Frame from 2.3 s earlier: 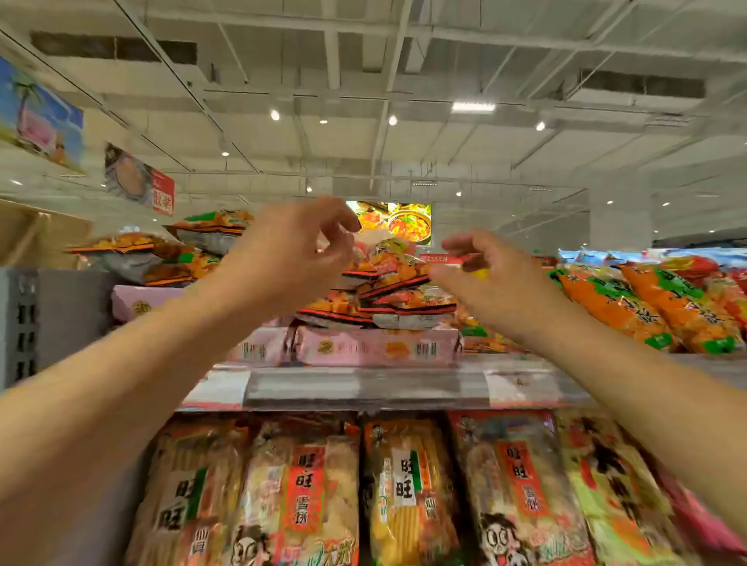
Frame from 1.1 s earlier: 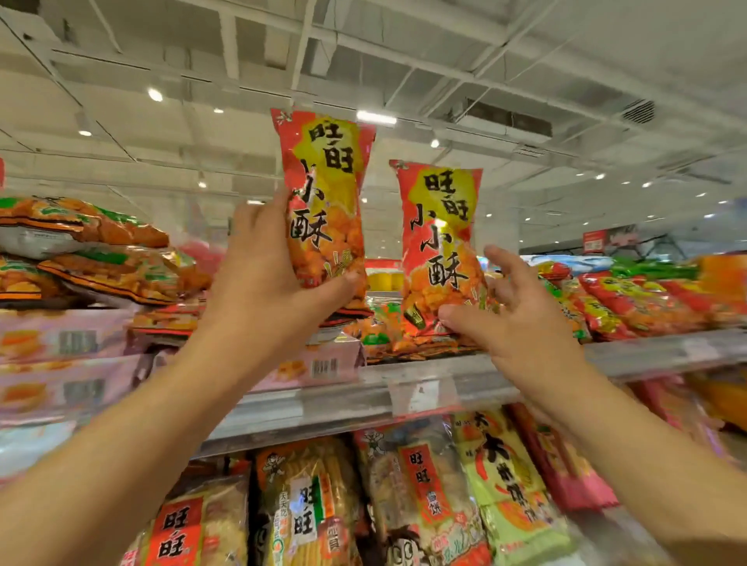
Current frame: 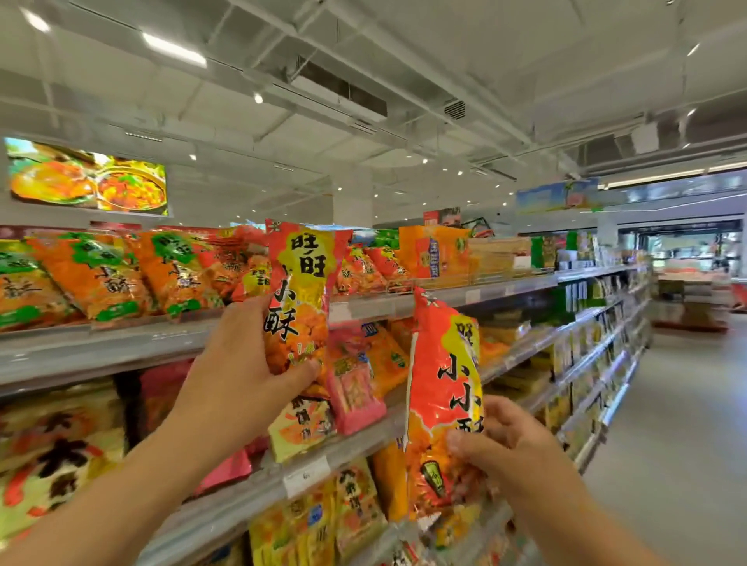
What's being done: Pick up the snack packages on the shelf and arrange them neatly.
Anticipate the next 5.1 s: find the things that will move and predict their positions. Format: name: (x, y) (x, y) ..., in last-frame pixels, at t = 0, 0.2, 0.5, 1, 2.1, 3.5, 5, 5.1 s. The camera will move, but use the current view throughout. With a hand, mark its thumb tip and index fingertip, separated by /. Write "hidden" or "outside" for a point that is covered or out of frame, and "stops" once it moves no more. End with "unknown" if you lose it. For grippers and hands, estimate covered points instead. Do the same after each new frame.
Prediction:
red and yellow snack bag: (300, 306) (331, 299) (353, 273) (352, 240) (355, 267) hidden hidden hidden
red and yellow snack bag: (444, 403) (448, 372) (429, 319) (406, 236) (378, 265) hidden hidden hidden
left hand: (320, 359)/(278, 290) (353, 344)/(315, 293) (376, 304)/(340, 272) (374, 267)/(344, 249) (379, 279)/(353, 245) outside unknown
right hand: (437, 455)/(447, 409) (454, 408)/(456, 373) (427, 342)/(434, 323) (402, 251)/(408, 243) (383, 271)/(381, 256) outside outside outside

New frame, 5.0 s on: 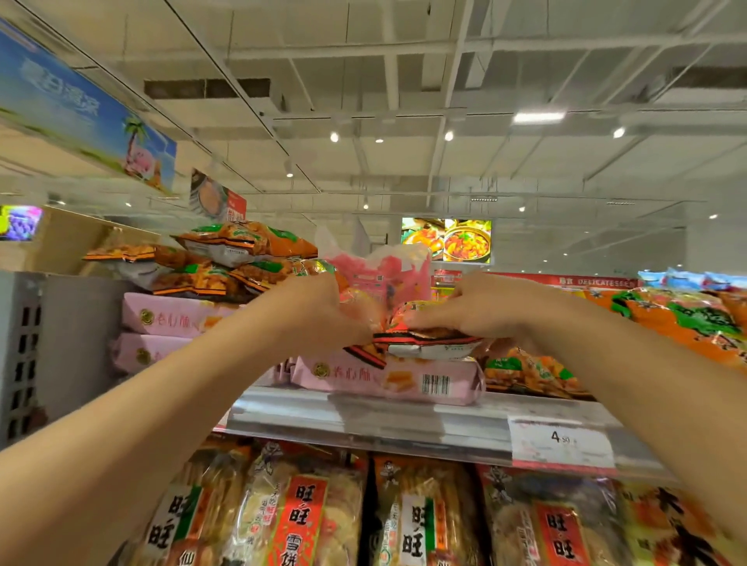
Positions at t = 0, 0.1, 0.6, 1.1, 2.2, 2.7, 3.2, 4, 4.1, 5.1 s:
red and yellow snack bag: (360, 327) (367, 327) (376, 283) (604, 331) outside outside outside outside outside outside
red and yellow snack bag: (426, 330) (435, 330) (467, 288) (704, 365) outside outside outside outside outside outside
left hand: (368, 328)/(331, 325) (375, 317)/(337, 328) (393, 317)/(354, 293) (624, 422)/(578, 361) outside outside outside outside outside outside/(413, 464)
right hand: (397, 314)/(432, 330) (392, 300)/(424, 324) (445, 336)/(484, 268) (674, 444)/(730, 339) outside outside outside outside outside (606, 518)/(575, 413)

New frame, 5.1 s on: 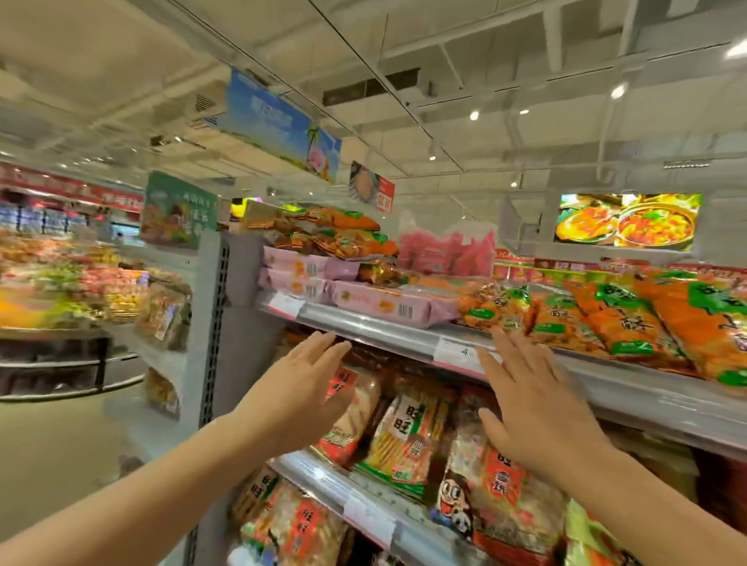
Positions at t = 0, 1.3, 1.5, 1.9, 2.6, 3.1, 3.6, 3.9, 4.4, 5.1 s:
orange and green snack bag: (333, 219) (333, 219) (340, 220) (344, 220) (397, 205) (530, 242) outside outside (730, 321) (664, 322)
orange and green snack bag: (356, 243) (356, 243) (351, 248) (353, 251) (413, 236) (489, 279) outside outside outside outside
left hand: (355, 384)/(348, 333) (324, 191)/(318, 199) (333, 211)/(317, 212) (334, 217)/(314, 220) (355, 222)/(346, 193) (444, 274)/(433, 245) outside outside outside/(713, 287) outside
right hand: (472, 400)/(478, 337) (348, 219)/(368, 239) (336, 228)/(347, 243) (337, 232)/(354, 244) (383, 244)/(413, 227) (438, 275)/(486, 260) outside outside outside outside

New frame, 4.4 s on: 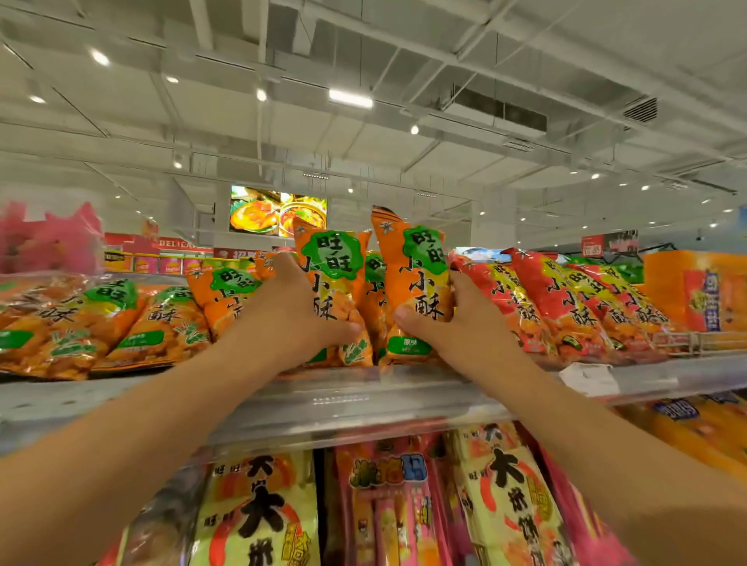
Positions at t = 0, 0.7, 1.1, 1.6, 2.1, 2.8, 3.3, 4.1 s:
orange and green snack bag: (331, 292) (294, 300) stops
orange and green snack bag: (414, 286) (403, 302) (401, 299) (390, 296) stops
left hand: (363, 329)/(299, 264) (355, 346)/(344, 312) (357, 345)/(348, 310) (299, 400)/(285, 354) unknown
right hand: (395, 313)/(420, 287) (401, 328)/(396, 285) (401, 331)/(393, 291) (366, 369)/(358, 316) outside unknown

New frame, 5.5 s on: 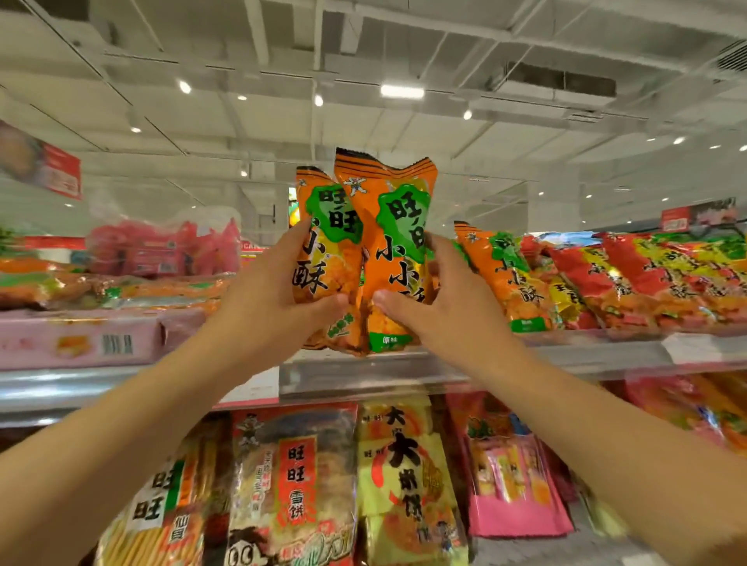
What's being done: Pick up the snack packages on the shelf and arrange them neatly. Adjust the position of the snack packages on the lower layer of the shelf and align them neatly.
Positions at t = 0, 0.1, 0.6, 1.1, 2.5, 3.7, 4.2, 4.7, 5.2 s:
orange and green snack bag: (327, 259) (312, 242) (307, 280) (323, 297) (233, 321) stops
orange and green snack bag: (391, 249) (385, 235) (381, 273) (375, 289) (315, 306) stops
red snow rice cracker pack: outside outside outside outside outside outside (6, 536) outside outside
orange senbei rice cracker pack: (163, 496) (163, 496) (163, 496) (163, 496) (163, 496) (163, 496) (161, 507) (160, 497) (3, 527)
left hand: (344, 297)/(327, 216) (327, 280)/(302, 201) (335, 295)/(305, 255) (339, 305)/(329, 265) (268, 450)/(272, 394) outside outside outside outside
right hand: (372, 293)/(410, 229) (371, 272)/(398, 220) (371, 288)/(409, 235) (380, 302)/(382, 265) (390, 444)/(400, 373) outside outside/(208, 506) outside/(186, 525) outside/(27, 561)

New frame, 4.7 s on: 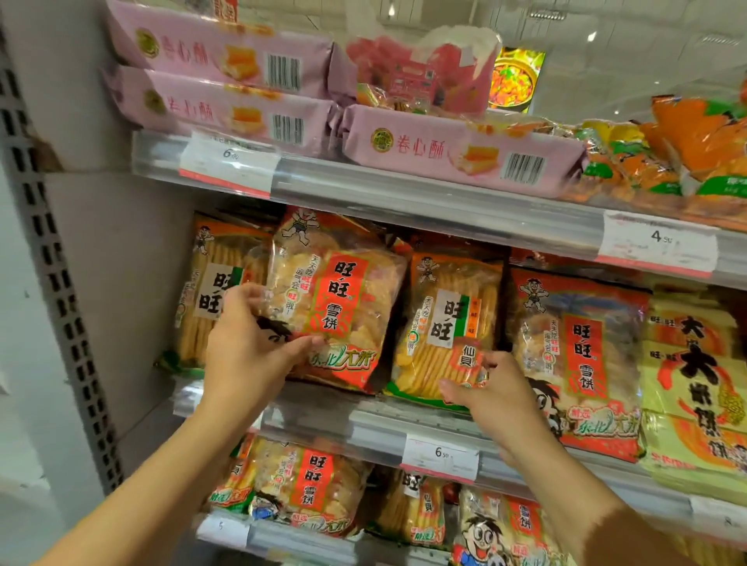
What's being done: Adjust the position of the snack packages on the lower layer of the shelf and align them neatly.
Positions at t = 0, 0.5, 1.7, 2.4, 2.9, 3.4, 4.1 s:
red snow rice cracker pack: (333, 303) (195, 327) (438, 340) (442, 348) (521, 366) stops
orange senbei rice cracker pack: (449, 329) (334, 312) (324, 318) (324, 318) hidden hidden hidden
left hand: (329, 344)/(270, 290) (183, 395)/(112, 333) (431, 394)/(401, 313) (486, 434)/(481, 374) outside/(743, 469) (740, 470)/(725, 438) outside/(666, 364)
right hand: (435, 384)/(471, 358) (327, 364)/(355, 343) (475, 390)/(491, 355) (517, 473)/(512, 426) outside outside outside

